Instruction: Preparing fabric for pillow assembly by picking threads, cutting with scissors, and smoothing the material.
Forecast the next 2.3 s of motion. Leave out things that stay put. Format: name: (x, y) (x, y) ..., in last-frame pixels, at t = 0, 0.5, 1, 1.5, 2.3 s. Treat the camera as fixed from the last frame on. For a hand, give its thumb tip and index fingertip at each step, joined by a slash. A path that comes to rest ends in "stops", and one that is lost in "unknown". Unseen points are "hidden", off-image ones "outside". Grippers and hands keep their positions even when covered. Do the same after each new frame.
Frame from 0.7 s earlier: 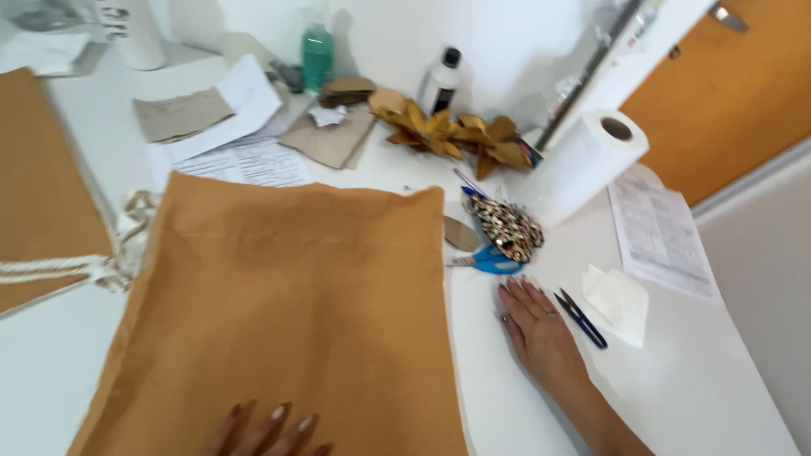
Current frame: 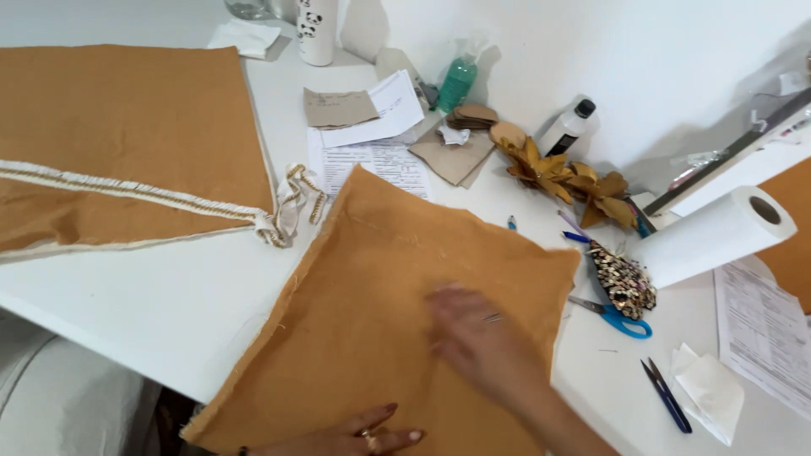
left hand: outside (397, 266)/(390, 215) (415, 254)/(405, 203) (410, 265)/(398, 198) (414, 266)/(404, 203)
right hand: (439, 338)/(433, 311) (407, 306)/(411, 260) (449, 227)/(443, 222) (419, 226)/(418, 226) (400, 235)/(405, 233)

